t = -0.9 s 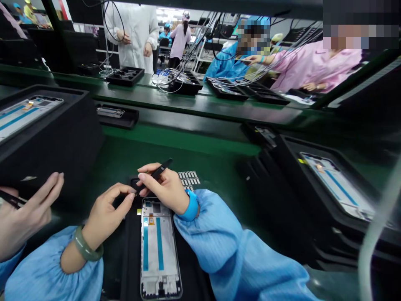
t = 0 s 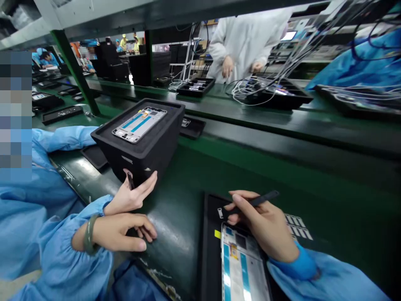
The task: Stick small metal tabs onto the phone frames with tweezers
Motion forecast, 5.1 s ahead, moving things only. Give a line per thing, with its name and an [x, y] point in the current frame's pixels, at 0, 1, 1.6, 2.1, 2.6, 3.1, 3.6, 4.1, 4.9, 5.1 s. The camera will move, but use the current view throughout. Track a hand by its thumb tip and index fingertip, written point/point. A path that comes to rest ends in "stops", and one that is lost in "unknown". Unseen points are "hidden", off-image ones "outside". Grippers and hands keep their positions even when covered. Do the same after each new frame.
black tweezers: [252, 203] [241, 215] [240, 226] [236, 228] [243, 219] [235, 219] [239, 220] [293, 232] [277, 253] [289, 234]
small metal tab: [221, 213] [204, 215] [202, 211] [202, 212] [202, 211] [204, 218] [205, 221] [216, 228] [237, 243] [247, 233]
left hand: [149, 244]/[157, 234] [209, 218]/[205, 223] [207, 213]/[208, 218] [203, 208]/[201, 206] [203, 213]/[201, 217] [210, 225]/[200, 225] [206, 225]/[199, 229] [221, 258]/[227, 243] [219, 244]/[222, 244] [221, 256]/[229, 234]
right hand: [232, 195]/[229, 192] [220, 210]/[216, 206] [214, 220]/[210, 213] [211, 222]/[210, 215] [221, 213]/[219, 211] [214, 214]/[214, 210] [213, 217]/[214, 217] [262, 223]/[262, 219] [247, 244]/[249, 243] [264, 226]/[264, 223]

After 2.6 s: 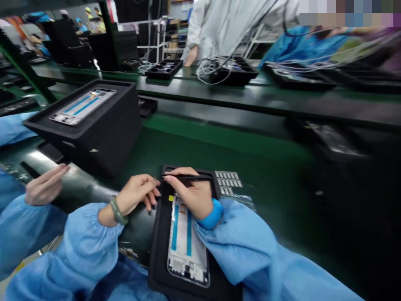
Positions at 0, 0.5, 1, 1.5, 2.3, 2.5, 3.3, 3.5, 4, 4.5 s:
black tweezers: [186, 177] [182, 180] [184, 180] [219, 179] [208, 197] [218, 182] [199, 184] stops
small metal tab: [158, 179] [159, 185] [160, 187] [168, 190] [181, 197] [190, 188] [181, 197] stops
left hand: [160, 181]/[161, 186] [163, 189]/[157, 191] [162, 190]/[157, 196] [172, 213]/[177, 201] [173, 203]/[176, 203] [175, 212]/[181, 193] [173, 214]/[178, 202] stops
right hand: [169, 176]/[169, 175] [165, 179]/[167, 176] [164, 181]/[167, 182] [198, 177]/[202, 175] [188, 196]/[191, 195] [200, 179]/[204, 178] [185, 184]/[188, 184] stops

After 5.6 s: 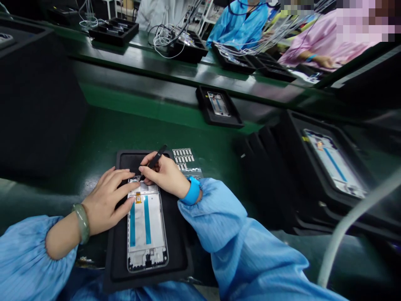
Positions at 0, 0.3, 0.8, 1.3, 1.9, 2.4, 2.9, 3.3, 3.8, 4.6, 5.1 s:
black tweezers: [154, 161] [162, 161] [163, 160] [158, 165] [154, 167] [158, 165] [157, 167] [154, 171] [149, 165] [147, 173] hidden
black tray with phone frame: [146, 220] [146, 220] [146, 220] [146, 220] [146, 220] [146, 220] [146, 220] [146, 220] [146, 220] [146, 220] [148, 198]
left hand: [132, 197]/[140, 185] [134, 198]/[141, 186] [133, 198]/[141, 183] [133, 198]/[141, 181] [134, 198]/[141, 181] [134, 202]/[141, 183] [135, 202]/[142, 181] [134, 201]/[141, 180] [136, 201]/[141, 180] [136, 199]/[140, 181] [129, 191]/[136, 175]
right hand: [140, 169]/[143, 165] [144, 163]/[150, 163] [145, 163]/[150, 161] [145, 167]/[147, 166] [143, 170]/[142, 168] [143, 169]/[146, 168] [141, 170]/[143, 169] [139, 174]/[139, 171] [139, 167]/[141, 165] [141, 171]/[141, 171] [161, 141]/[160, 139]

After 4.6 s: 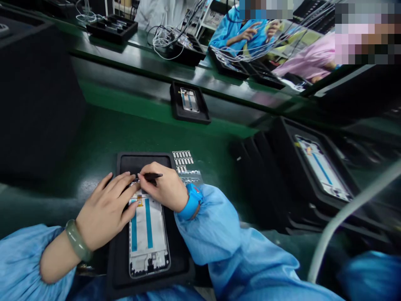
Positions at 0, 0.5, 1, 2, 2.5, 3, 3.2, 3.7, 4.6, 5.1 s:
black tweezers: [149, 176] hidden hidden hidden [210, 162] [204, 161] [211, 160] [215, 163] [228, 158] [197, 155]
black tray with phone frame: [148, 224] [149, 202] [99, 61] stops
black tray with phone frame: [190, 102] [190, 102] [179, 87] [153, 179] [145, 215] stops
small metal tab: hidden hidden hidden hidden hidden hidden hidden hidden [199, 160] [156, 164]
left hand: [137, 203]/[141, 184] [130, 194]/[137, 178] [114, 181]/[120, 168] [129, 122]/[127, 115] [143, 159]/[145, 149] [186, 188]/[186, 176] [187, 177]/[186, 162] [187, 173]/[186, 162] [193, 172]/[191, 156] [163, 171]/[159, 182]
right hand: [143, 174]/[143, 174] [161, 143]/[159, 141] [172, 107]/[177, 104] [159, 230]/[156, 228] [206, 154]/[204, 157] [198, 154]/[197, 159] [202, 153]/[201, 158] [212, 154]/[208, 160] [224, 145]/[218, 151] [185, 145]/[181, 148]

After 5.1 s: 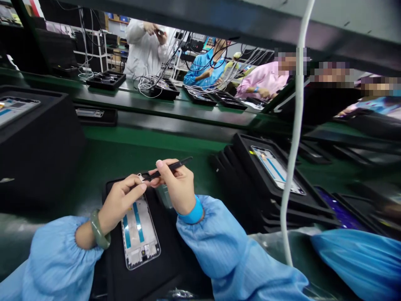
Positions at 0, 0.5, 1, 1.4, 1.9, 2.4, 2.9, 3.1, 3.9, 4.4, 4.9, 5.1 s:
black tweezers: [168, 168] [157, 175] [141, 175] [142, 175] [142, 176] [141, 176] [148, 168] [143, 171] [137, 177] [139, 176] [136, 178] [134, 177]
small metal tab: [141, 178] [137, 192] [127, 188] [127, 191] [127, 191] hidden hidden hidden hidden hidden hidden hidden
left hand: [147, 184]/[145, 193] [139, 196]/[139, 206] [124, 212]/[124, 199] [124, 212]/[124, 199] [124, 213]/[124, 199] [124, 211]/[128, 195] [125, 207]/[128, 194] [126, 207]/[129, 193] [128, 206]/[129, 191] stops
right hand: [157, 162]/[158, 165] [140, 175]/[144, 177] [131, 175]/[136, 176] [130, 177]/[134, 177] [130, 177]/[134, 177] [129, 178]/[133, 178] [135, 169]/[138, 171] [131, 173]/[134, 172] [128, 178]/[128, 179] stops

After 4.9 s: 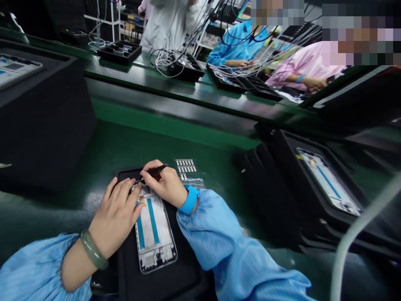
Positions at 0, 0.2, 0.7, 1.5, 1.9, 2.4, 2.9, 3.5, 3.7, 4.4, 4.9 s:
left hand: [141, 202]/[144, 184] [141, 202]/[144, 183] [141, 202]/[143, 185] [140, 204]/[142, 187] [140, 204]/[142, 187] [140, 204]/[142, 187] [140, 205]/[143, 187] [140, 205]/[142, 186] [140, 205]/[142, 186] [138, 196]/[137, 182] [135, 184]/[134, 182]
right hand: [144, 173]/[142, 172] [143, 172]/[141, 173] [142, 172]/[140, 173] [142, 174]/[144, 173] [142, 173]/[144, 173] [141, 173]/[144, 172] [142, 172]/[145, 172] [139, 179]/[141, 176] [137, 176]/[140, 174] [142, 175]/[144, 173] [141, 181]/[142, 177]

